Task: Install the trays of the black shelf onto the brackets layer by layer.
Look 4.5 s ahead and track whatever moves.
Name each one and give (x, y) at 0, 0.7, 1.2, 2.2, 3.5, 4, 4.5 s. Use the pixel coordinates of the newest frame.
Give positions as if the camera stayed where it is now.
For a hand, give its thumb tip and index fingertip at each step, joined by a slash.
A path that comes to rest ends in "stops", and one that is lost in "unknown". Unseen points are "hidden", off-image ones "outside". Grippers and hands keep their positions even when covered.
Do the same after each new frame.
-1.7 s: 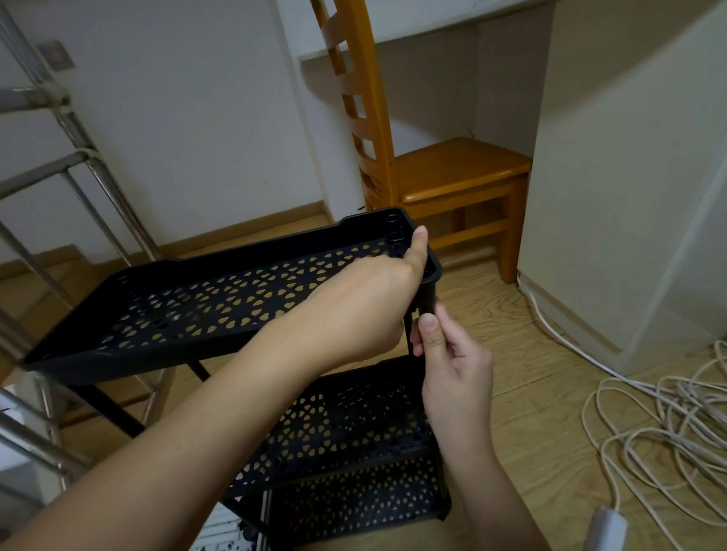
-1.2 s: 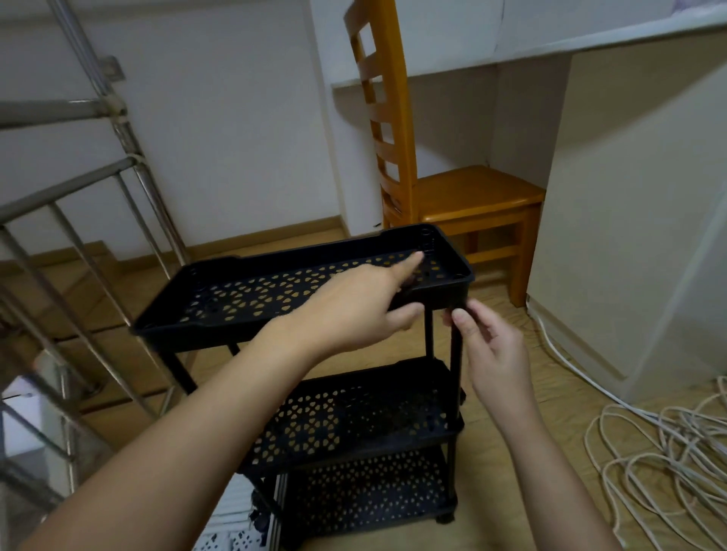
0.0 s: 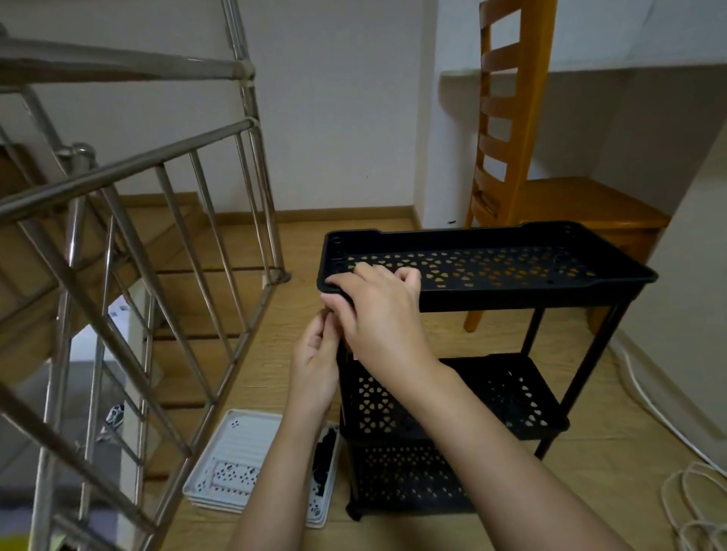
black three-tier shelf cart: (460, 352) (456, 352) (443, 354) (458, 358) hidden hidden (504, 368)
left hand: (339, 308)/(358, 304) (322, 279)/(374, 291) (326, 280)/(362, 299) (344, 227)/(372, 241) unknown
right hand: (327, 286)/(329, 284) (348, 289)/(328, 275) (309, 231)/(328, 254) (335, 241)/(349, 258) unknown

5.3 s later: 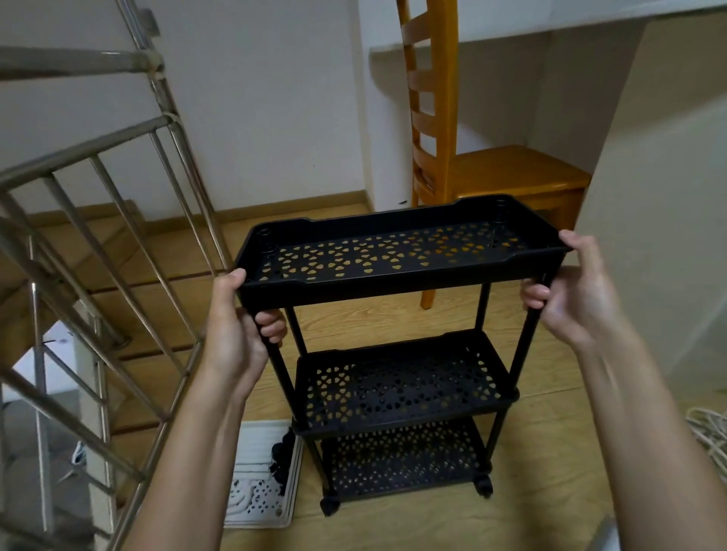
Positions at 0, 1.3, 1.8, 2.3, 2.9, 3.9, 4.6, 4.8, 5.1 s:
black three-tier shelf cart: (400, 341) (384, 345) (366, 346) (372, 356) (344, 369) (411, 374) (401, 393) (405, 402) (423, 394)
left hand: (243, 271)/(277, 280) (238, 284)/(263, 283) (253, 249)/(284, 260) (259, 272)/(277, 256) (298, 310)/(328, 314) (391, 269)/(414, 300) (407, 296)/(392, 357) (418, 308)/(399, 367) (429, 283)/(417, 339)
right hand: (558, 231)/(537, 247) (210, 229)/(262, 249) (207, 233)/(251, 254) (220, 230)/(259, 257) (231, 269)/(281, 295) (383, 189)/(400, 230) (378, 222)/(405, 247) (399, 227)/(431, 263) (408, 212)/(427, 244)

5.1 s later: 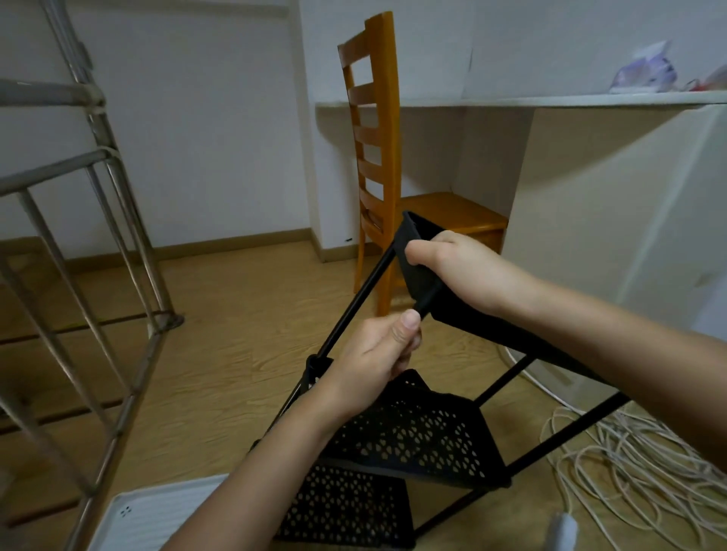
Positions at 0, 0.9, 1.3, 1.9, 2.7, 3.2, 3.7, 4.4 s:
black three-tier shelf cart: (420, 403) (398, 329) (386, 363) (383, 376) (396, 359) (377, 360) (369, 369) (338, 349)
left hand: (418, 308)/(410, 357) (487, 360)/(497, 382) (479, 373)/(481, 402) (464, 376)/(465, 405) (390, 290)/(377, 267) (454, 353)/(439, 386) (442, 370)/(428, 401) (396, 323)/(409, 347)
right hand: (396, 251)/(414, 276) (437, 310)/(479, 320) (447, 324)/(464, 342) (443, 326)/(461, 343) (432, 279)/(442, 278) (393, 278)/(436, 302) (400, 290)/(442, 324) (334, 280)/(352, 279)

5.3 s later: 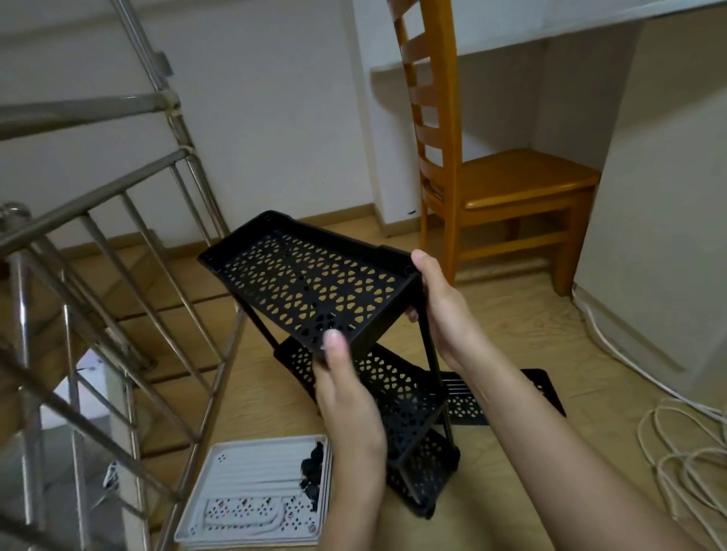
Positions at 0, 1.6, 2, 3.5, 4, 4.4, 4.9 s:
black three-tier shelf cart: (352, 352) (352, 362) (361, 363) (390, 380) (363, 386) (340, 424) (364, 394)
left hand: (332, 326)/(321, 313) (295, 227)/(312, 230) unknown
right hand: (413, 250)/(394, 284) (361, 207)/(351, 228) (372, 215)/(364, 230) (391, 222)/(380, 238) (399, 219)/(386, 240) (420, 256)/(424, 274) (489, 246)/(485, 275)

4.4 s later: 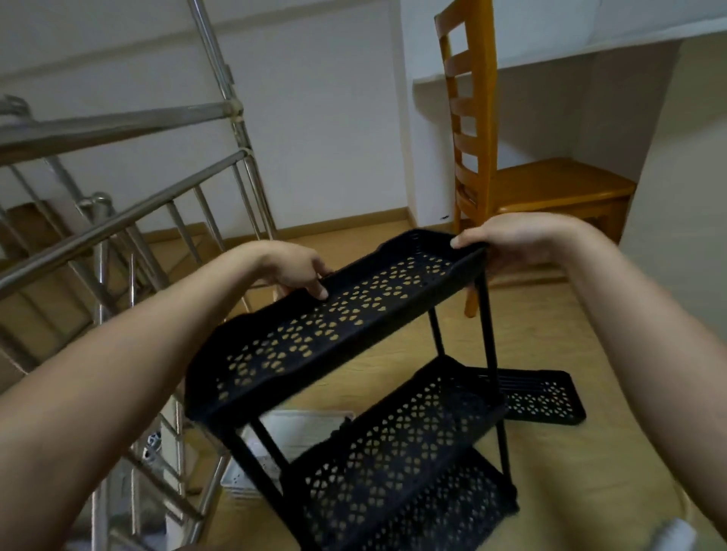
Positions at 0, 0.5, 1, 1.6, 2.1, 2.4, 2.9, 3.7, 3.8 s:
black three-tier shelf cart: (369, 398) (395, 374) (390, 353) (399, 355) stops
black perforated tray: (525, 395) (525, 395) (525, 395) (525, 395) (499, 397) (503, 416) (536, 481) (509, 524) (508, 510)
bunch of black rods: (517, 382) (517, 382) (517, 382) (517, 382) (517, 382) (517, 382) (540, 438) (545, 514) (556, 504)
left hand: (325, 295)/(334, 292) (394, 253)/(394, 247) (460, 277)/(459, 257) (599, 378)/(581, 388) (527, 419)/(529, 412) (535, 417)/(523, 407) (528, 474)/(528, 469) (462, 491)/(466, 492) (461, 477)/(464, 483)
right hand: (452, 241)/(454, 258) (511, 236)/(507, 261) (491, 221)/(492, 232) (548, 293)/(545, 310) (544, 405)/(549, 397) (555, 432)/(558, 436) (521, 453)/(565, 438) (534, 493)/(529, 501) (540, 486)/(538, 487)

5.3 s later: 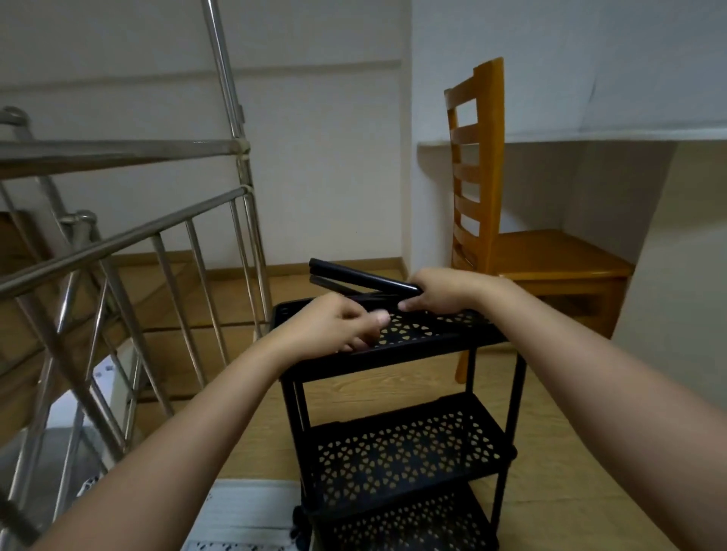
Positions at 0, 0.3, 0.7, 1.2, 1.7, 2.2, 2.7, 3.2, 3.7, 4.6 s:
bunch of black rods: (403, 290) (389, 282) (378, 286) (385, 259) (428, 259) (352, 285) (387, 271) (384, 274) stops
black rod: hidden hidden hidden (370, 266) (246, 200) (227, 211) (251, 211) (254, 213) (267, 213) (266, 216)
black rod: hidden hidden hidden (376, 310) (376, 310) (342, 287) hidden hidden hidden hidden
left hand: (385, 309)/(379, 333) (358, 294)/(355, 321) (333, 279)/(346, 279) (346, 250)/(360, 249) (233, 131)/(248, 160) (203, 139)/(220, 172) (234, 140)/(250, 186) (223, 133)/(239, 180) (257, 171)/(277, 206) (302, 235)/(292, 246)
right hand: (394, 306)/(397, 303) (375, 296)/(389, 310) (369, 302)/(381, 313) (371, 273)/(372, 285) (436, 265)/(436, 264) (348, 311)/(347, 298) (372, 280)/(381, 275) (367, 282)/(380, 277) (370, 278)/(383, 277) (372, 279)/(389, 279)

